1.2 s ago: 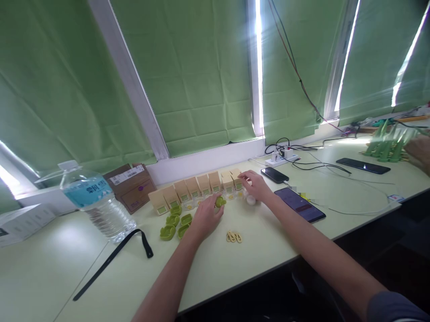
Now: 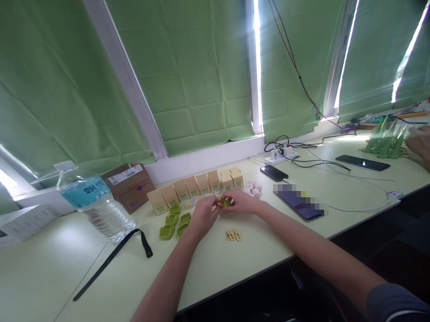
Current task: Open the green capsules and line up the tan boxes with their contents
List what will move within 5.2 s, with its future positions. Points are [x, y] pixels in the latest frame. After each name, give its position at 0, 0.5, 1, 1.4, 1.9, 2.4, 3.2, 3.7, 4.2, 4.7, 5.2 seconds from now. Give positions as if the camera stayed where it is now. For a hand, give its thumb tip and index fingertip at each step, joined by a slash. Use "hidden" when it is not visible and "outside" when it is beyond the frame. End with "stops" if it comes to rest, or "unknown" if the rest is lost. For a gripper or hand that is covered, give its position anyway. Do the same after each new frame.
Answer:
left hand: [219, 206]/[220, 207] [219, 206]/[223, 200] [217, 202]/[219, 200] [218, 201]/[218, 197] [216, 202]/[218, 200] [218, 202]/[219, 201] [218, 202]/[219, 198] [218, 202]/[219, 200] [219, 204]/[219, 196] stops
right hand: [222, 212]/[222, 206] [224, 209]/[219, 194] [221, 208]/[217, 193] [224, 205]/[218, 192] [223, 206]/[217, 193] [223, 207]/[217, 194] [223, 205]/[221, 190] [223, 206]/[221, 193] [223, 205]/[225, 194] [224, 204]/[223, 196] [224, 198]/[222, 200]

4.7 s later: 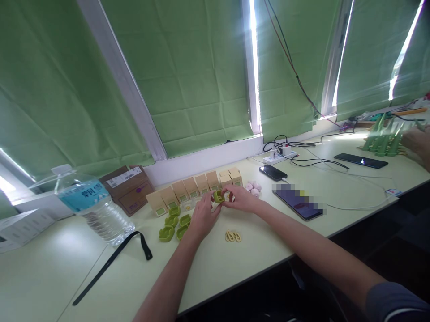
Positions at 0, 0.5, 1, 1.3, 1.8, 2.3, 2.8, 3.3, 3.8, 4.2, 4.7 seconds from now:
green capsule: [218, 197] [218, 199] [221, 200] [221, 199] [210, 198] [211, 199] [214, 200] [219, 203] [208, 208] [197, 211] [184, 215]
yellow oval ring: hidden hidden hidden hidden [225, 198] [230, 231] [231, 235] stops
left hand: [220, 204]/[217, 193] [219, 207]/[220, 195] [220, 208]/[222, 194] [221, 207]/[221, 194] [209, 207]/[213, 194] [209, 207]/[213, 194] [213, 208]/[217, 195] [223, 210]/[224, 200] [212, 209]/[208, 215] [195, 210]/[192, 212] [215, 207]/[212, 217]
right hand: [223, 204]/[222, 197] [223, 199]/[221, 200] [225, 200]/[225, 200] [225, 199]/[225, 199] [226, 202]/[227, 204] [233, 230]/[232, 230] [221, 211]/[224, 212] [220, 210]/[224, 206] [223, 208]/[229, 213] [225, 207]/[230, 213] [228, 199]/[230, 204]

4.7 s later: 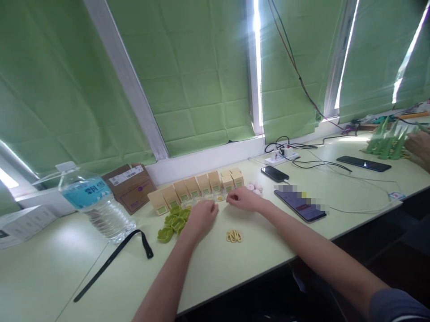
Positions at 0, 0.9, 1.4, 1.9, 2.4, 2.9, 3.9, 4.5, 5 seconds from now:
tan box with green label: [234, 170] [233, 171] [216, 201] [221, 208] [221, 205] [222, 205] [221, 204] [217, 202] [216, 201]
left hand: [216, 208]/[214, 217] [222, 216]/[216, 225] [211, 198]/[211, 188] [220, 202]/[218, 192] [227, 209]/[226, 194] [229, 210]/[226, 192] [227, 209]/[224, 196] [223, 205]/[218, 193] [221, 204]/[215, 191]
right hand: [230, 199]/[232, 205] [237, 174]/[237, 166] [218, 196]/[216, 191] [221, 202]/[215, 198] [222, 200]/[219, 197] [222, 202]/[219, 194] [228, 202]/[219, 194] [229, 197]/[222, 196] [227, 196]/[224, 200]

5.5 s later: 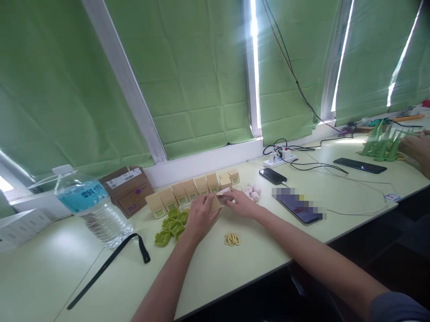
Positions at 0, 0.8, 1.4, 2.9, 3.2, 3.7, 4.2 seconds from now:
tan box with green label: [214, 205] [213, 203] [213, 200] [216, 195] [217, 200] [147, 194] [139, 223]
green capsule: hidden [221, 199] [228, 193] [230, 212] [232, 214] [232, 216] [228, 218]
left hand: [219, 208]/[217, 193] [217, 207]/[218, 193] [214, 207]/[214, 193] [208, 200]/[209, 190] [214, 204]/[215, 195] [163, 195]/[151, 188] [136, 227]/[130, 214]
right hand: [226, 201]/[218, 198] [227, 196]/[228, 197] [230, 188]/[231, 191] [220, 206]/[220, 198] [221, 205]/[221, 200] [222, 209]/[223, 212] [222, 211]/[223, 216]

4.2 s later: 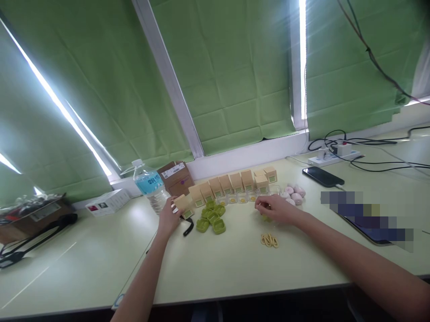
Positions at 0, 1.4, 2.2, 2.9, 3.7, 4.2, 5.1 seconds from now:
tan box with green label: [184, 207] [191, 196] stops
green capsule: [265, 216] [265, 206] [257, 202] [258, 201] [260, 197] [271, 191] [268, 202]
clear cup with yellow piece: hidden hidden hidden hidden [257, 208] [253, 207] [247, 199]
left hand: [182, 209]/[178, 199] [260, 204]/[261, 208] [264, 212]/[259, 193] [264, 212]/[263, 195] [264, 212]/[263, 200] [257, 206]/[255, 190] [249, 194]/[250, 194]
right hand: [257, 207]/[259, 212] [260, 215]/[260, 209] [259, 198]/[261, 200] [263, 196]/[264, 197] [266, 188]/[268, 191] [271, 182]/[273, 187] [263, 202]/[251, 195]

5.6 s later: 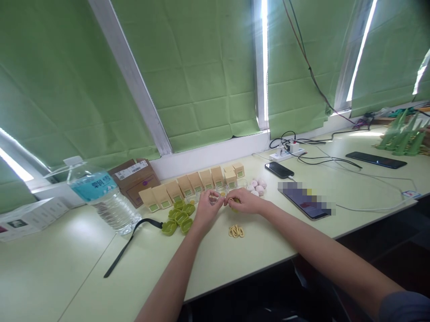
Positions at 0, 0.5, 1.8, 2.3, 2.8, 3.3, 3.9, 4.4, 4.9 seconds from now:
clear cup with yellow piece: [213, 199] [202, 200] [182, 206] stops
left hand: [224, 197]/[219, 198] [206, 201]/[203, 205] [174, 199]/[177, 194] unknown
right hand: [231, 202]/[225, 208] [231, 203]/[225, 209] [231, 204]/[226, 209] [232, 204]/[226, 209] [231, 205]/[226, 209] [231, 205]/[226, 210] [231, 205]/[226, 210] [228, 199]/[225, 206] [227, 204]/[220, 189]

